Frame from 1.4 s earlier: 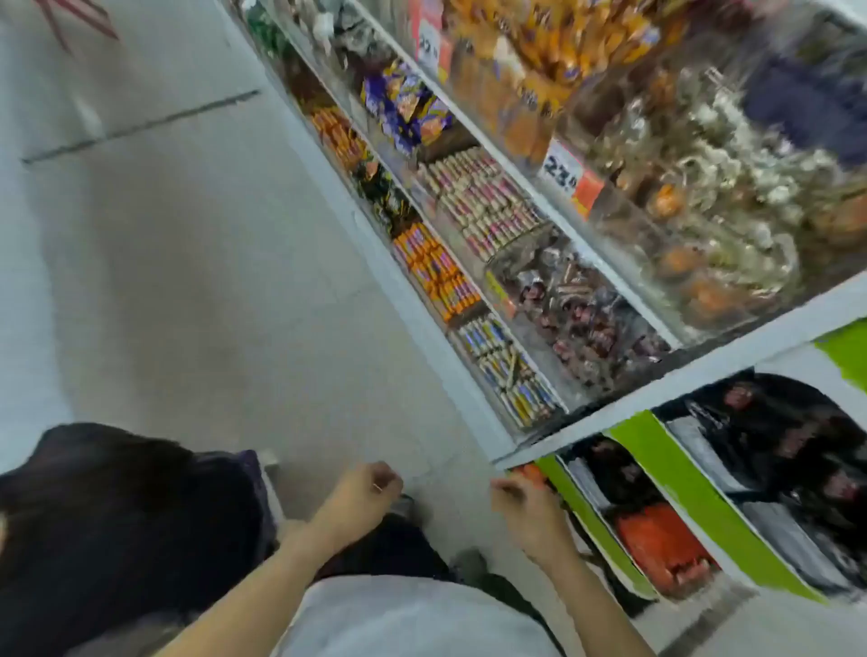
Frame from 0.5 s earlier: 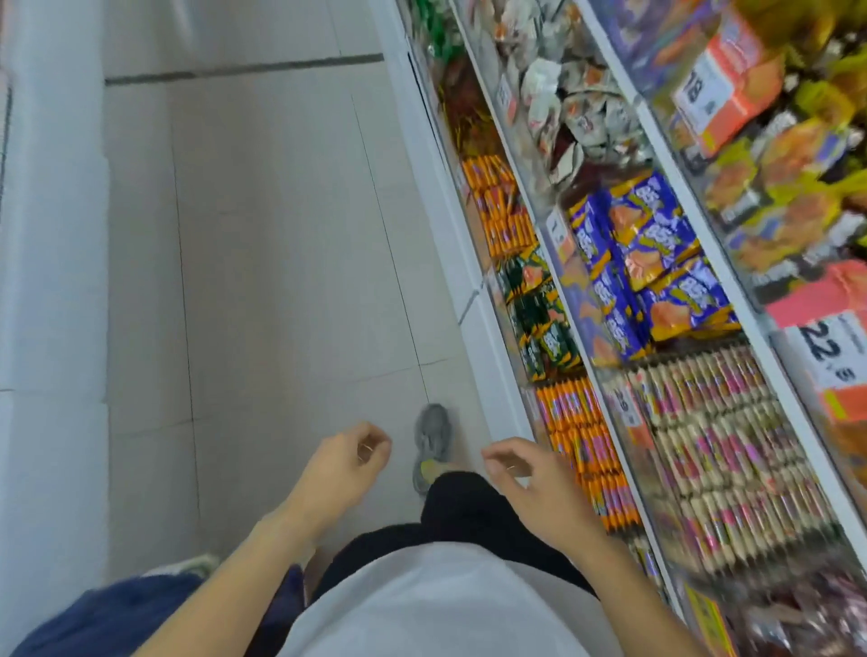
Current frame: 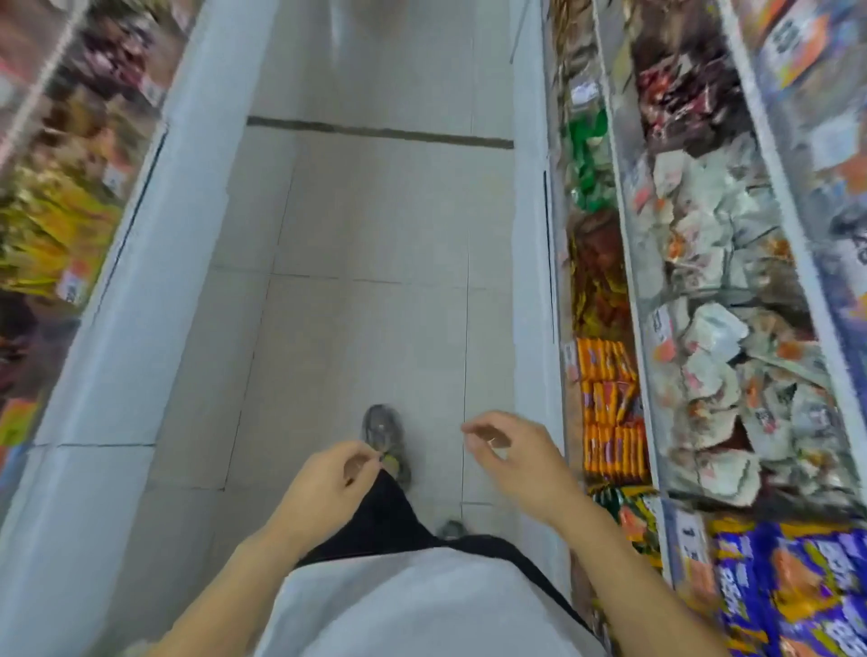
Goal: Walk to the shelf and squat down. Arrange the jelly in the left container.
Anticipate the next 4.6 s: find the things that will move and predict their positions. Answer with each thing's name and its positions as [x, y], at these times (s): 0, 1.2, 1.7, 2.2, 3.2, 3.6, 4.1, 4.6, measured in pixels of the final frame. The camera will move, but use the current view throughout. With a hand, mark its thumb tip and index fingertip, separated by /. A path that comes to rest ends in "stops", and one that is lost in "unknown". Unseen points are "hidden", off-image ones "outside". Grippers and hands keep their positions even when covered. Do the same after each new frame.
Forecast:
left hand: [376, 463]/[382, 468] outside outside outside outside outside outside outside
right hand: [468, 439]/[460, 432] outside outside outside outside outside outside outside

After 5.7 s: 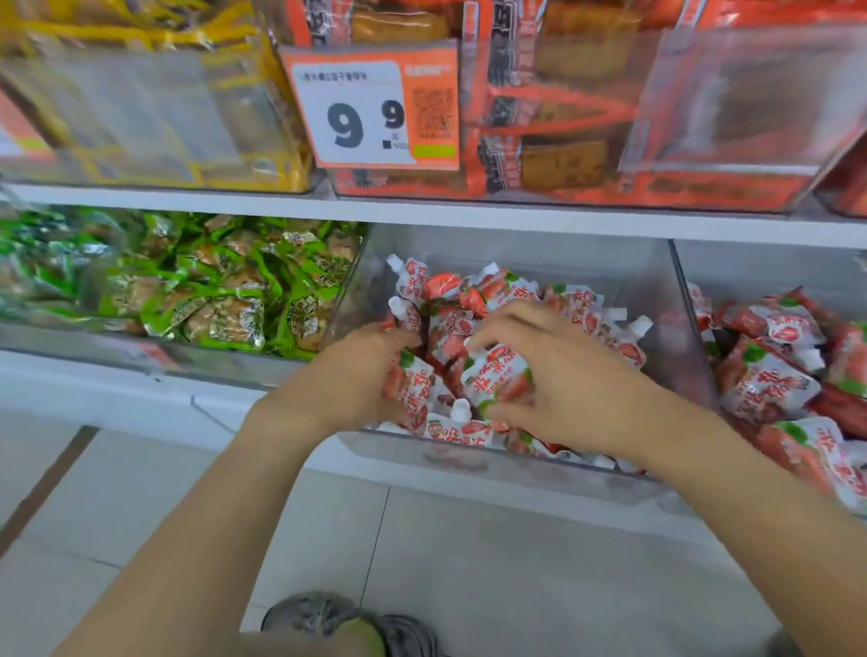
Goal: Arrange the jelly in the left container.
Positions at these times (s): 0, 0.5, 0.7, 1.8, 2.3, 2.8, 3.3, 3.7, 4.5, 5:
red and white jelly pouch: [410, 387] [371, 359] [325, 341] [260, 334] [301, 325] [299, 324] [315, 327] [371, 332] [396, 376] [373, 386]
red and white jelly pouch: [492, 375] [455, 412] [462, 384] [318, 381] [335, 419] [335, 419] [342, 437] [364, 427] stops
left hand: [411, 420]/[425, 339] [381, 378]/[353, 347] [356, 359]/[329, 317] [289, 334]/[257, 316] [334, 334]/[298, 309] [332, 331]/[294, 312] [344, 331]/[319, 306] [389, 347]/[378, 312] [387, 374]/[400, 360] [370, 400]/[375, 376]
right hand: [484, 414]/[469, 354] [458, 405]/[461, 395] [482, 375]/[491, 363] [357, 395]/[379, 380] [404, 386]/[401, 351] [414, 349]/[388, 341] [381, 426]/[363, 405] [422, 426]/[404, 369] [394, 410]/[399, 380] [430, 368]/[415, 351]

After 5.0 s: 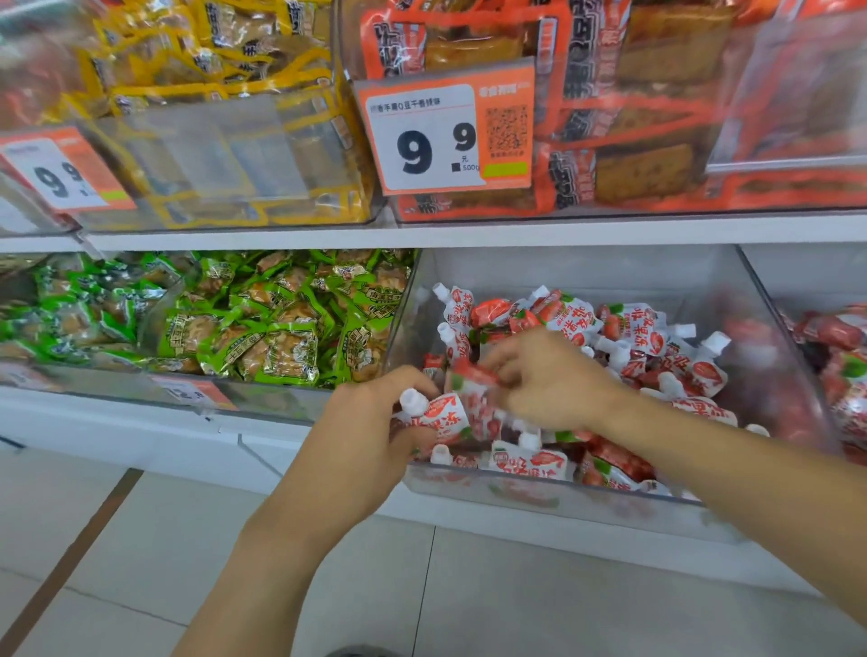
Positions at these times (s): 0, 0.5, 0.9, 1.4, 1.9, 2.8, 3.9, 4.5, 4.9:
red and white jelly pouch: [439, 416] [473, 437] [459, 446] [452, 446] [446, 446] [469, 445] [463, 441] stops
red and white jelly pouch: [478, 397] [460, 383] [436, 391] [425, 395] [440, 398] [479, 401] [449, 408] [467, 414] [467, 414]
left hand: [435, 431]/[442, 405] [466, 441]/[487, 415] [458, 474]/[449, 438] [422, 451]/[417, 439] [455, 440]/[445, 424] [464, 424]/[458, 428] [455, 429]/[455, 406] [470, 424]/[452, 355] [472, 423]/[460, 373]
right hand: [490, 396]/[472, 378] [455, 380]/[454, 363] [474, 457]/[427, 430] [446, 441]/[433, 432] [464, 430]/[431, 375] [476, 388]/[454, 354] [458, 404]/[444, 401] [469, 344]/[439, 315] [478, 379]/[488, 348]

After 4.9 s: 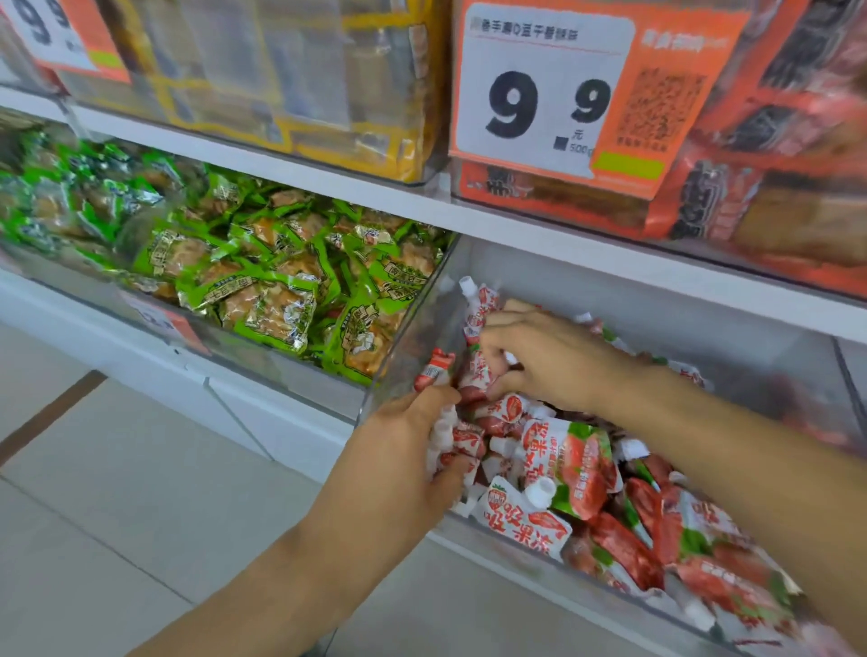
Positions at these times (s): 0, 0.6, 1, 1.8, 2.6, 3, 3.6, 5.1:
red and white jelly pouch: hidden hidden [522, 372] [477, 361] [485, 370] [468, 391] [455, 397] [455, 418]
red and white jelly pouch: [475, 371] [492, 405] [547, 427] [515, 415] [553, 405] [579, 382] [571, 402] [564, 380]
left hand: [467, 455]/[470, 394] [469, 457]/[469, 394] [469, 456]/[473, 407] [473, 452]/[473, 401] [463, 361]/[479, 342] [462, 392]/[482, 361] [467, 395]/[489, 385] [512, 467]/[494, 423]
right hand: [484, 401]/[506, 370] [507, 452]/[469, 397] [552, 445]/[535, 418] [496, 366]/[520, 362] [537, 416]/[524, 394] [547, 391]/[558, 369] [554, 392]/[553, 376] [547, 378]/[545, 376]

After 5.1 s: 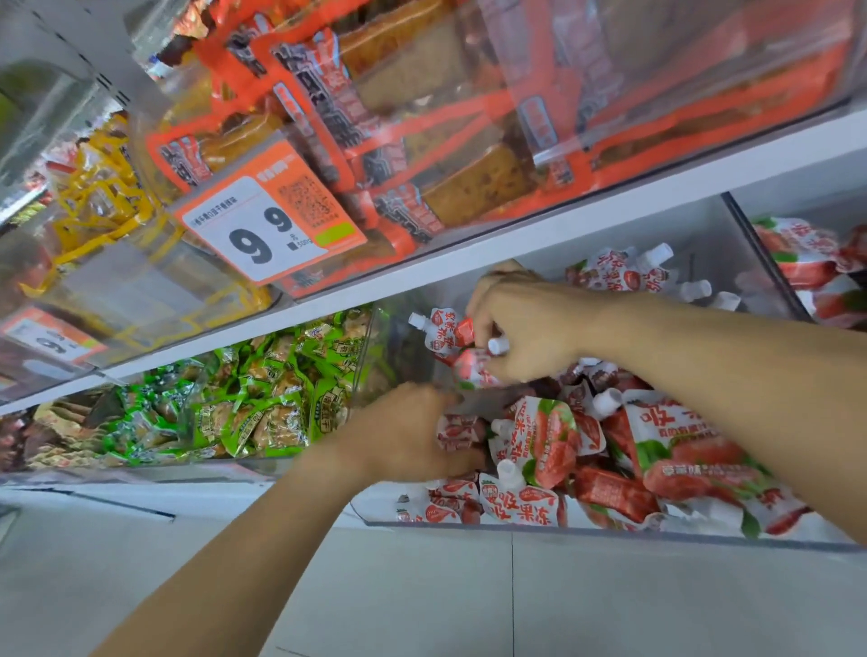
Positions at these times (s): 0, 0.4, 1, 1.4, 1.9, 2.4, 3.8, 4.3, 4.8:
red and white jelly pouch: [478, 366] [434, 373] [432, 407] stops
red and white jelly pouch: [440, 331] [440, 331] [440, 331] [440, 331] [440, 331] [440, 331] [428, 361] [437, 381] [444, 381]
left hand: [491, 456]/[472, 424] [391, 471]/[343, 426] [379, 486]/[339, 436] [400, 498]/[337, 435] [434, 539]/[337, 435] [435, 538]/[342, 435] [435, 544]/[337, 441] stops
right hand: [489, 365]/[492, 362] [436, 369]/[450, 366] [445, 424]/[421, 396] [425, 396]/[445, 389] [465, 453]/[444, 407] [443, 495]/[438, 456] [427, 367]/[424, 340] [439, 385]/[437, 378] [481, 319]/[453, 297]

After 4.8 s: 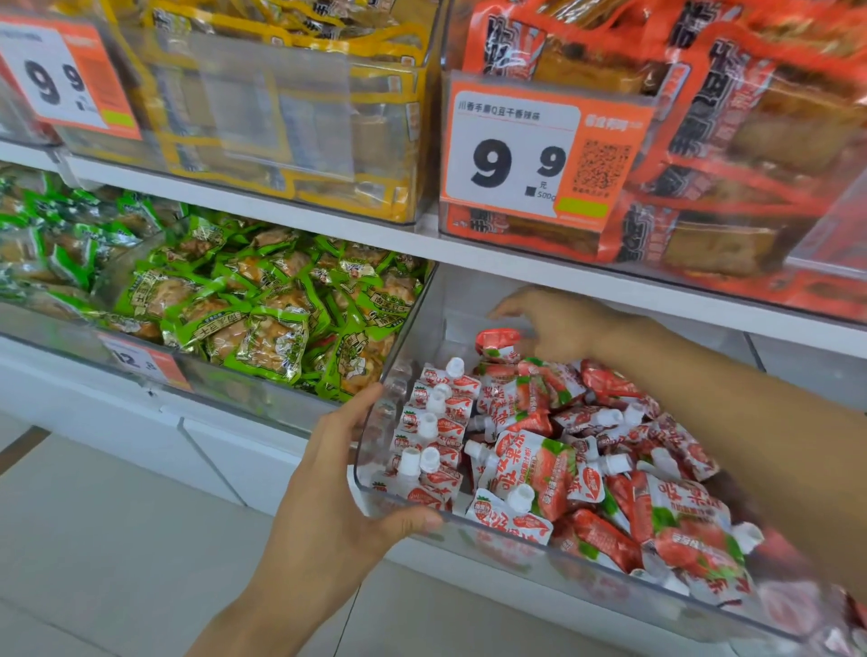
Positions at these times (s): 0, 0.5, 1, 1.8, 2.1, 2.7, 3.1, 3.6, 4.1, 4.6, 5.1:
red and white jelly pouch: [499, 344] [471, 341] [459, 342] [495, 359] [474, 372] [461, 371] [453, 370] [453, 370] [453, 370] hidden hidden
red and white jelly pouch: hidden hidden hidden [556, 380] [552, 373] [505, 352] [476, 338] [457, 352] [467, 353] stops
red and white jelly pouch: hidden hidden hidden hidden hidden hidden [507, 396] [507, 396] [507, 396] [512, 390] [549, 361]
left hand: [447, 539]/[391, 395] [450, 536]/[390, 390] [447, 533]/[391, 390] [490, 400]/[476, 347] [493, 384]/[482, 348] [498, 397]/[495, 363] [490, 445]/[475, 363] [475, 446]/[460, 368] [489, 440]/[467, 372] [500, 408]/[493, 376] [497, 401]/[485, 353]
right hand: [511, 344]/[489, 312] [468, 346]/[485, 334] [462, 347]/[458, 325] [518, 351]/[500, 339] [539, 377]/[520, 357] unknown

